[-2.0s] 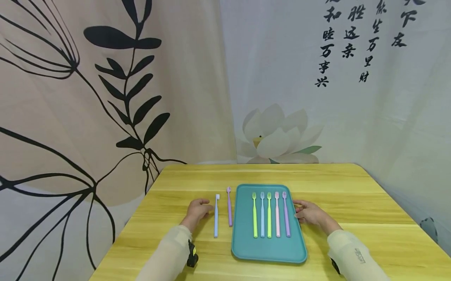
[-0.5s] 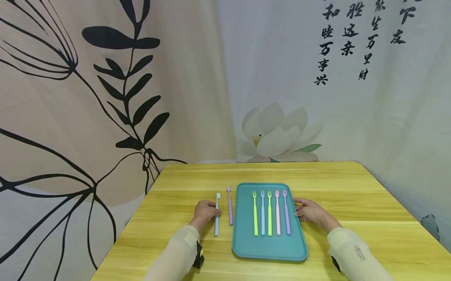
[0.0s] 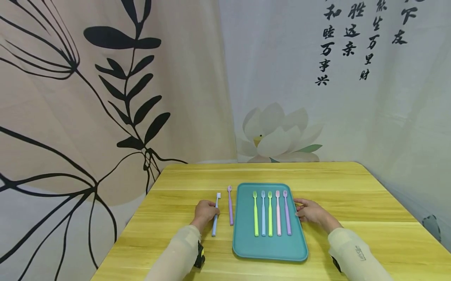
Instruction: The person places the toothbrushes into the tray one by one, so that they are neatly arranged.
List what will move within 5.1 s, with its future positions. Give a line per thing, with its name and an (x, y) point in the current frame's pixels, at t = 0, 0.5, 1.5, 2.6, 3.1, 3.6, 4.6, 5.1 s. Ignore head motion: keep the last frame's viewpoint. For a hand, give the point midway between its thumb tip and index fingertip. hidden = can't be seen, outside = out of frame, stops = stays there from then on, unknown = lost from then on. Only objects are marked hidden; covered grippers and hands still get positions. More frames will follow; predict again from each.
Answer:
light blue toothbrush: (216, 215) (216, 213) (221, 203) (237, 201) (242, 202) (246, 206) (250, 211) (250, 213)
left hand: (214, 209) (213, 207) (217, 195) (232, 194) (237, 195) (241, 199) (245, 205) (246, 208)

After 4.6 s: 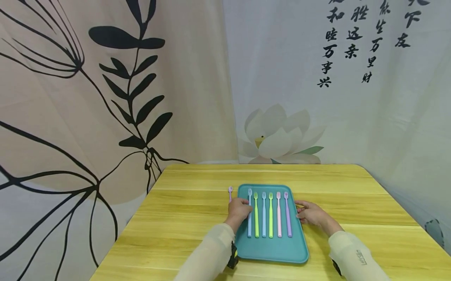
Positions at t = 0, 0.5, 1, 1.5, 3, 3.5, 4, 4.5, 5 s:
purple toothbrush: (230, 195) (230, 195) (230, 195) (230, 195) (230, 195) (227, 207) stops
left hand: (246, 205) (247, 209) (245, 208) (239, 200) (225, 199) (226, 203) stops

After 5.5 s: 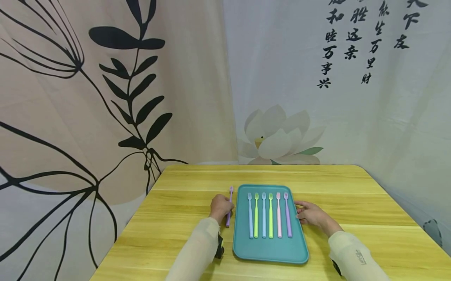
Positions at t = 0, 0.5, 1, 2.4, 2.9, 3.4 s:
purple toothbrush: (230, 207) (229, 204) (230, 200) (246, 210) (248, 214) (248, 216)
left hand: (228, 205) (226, 201) (227, 198) (240, 207) stops

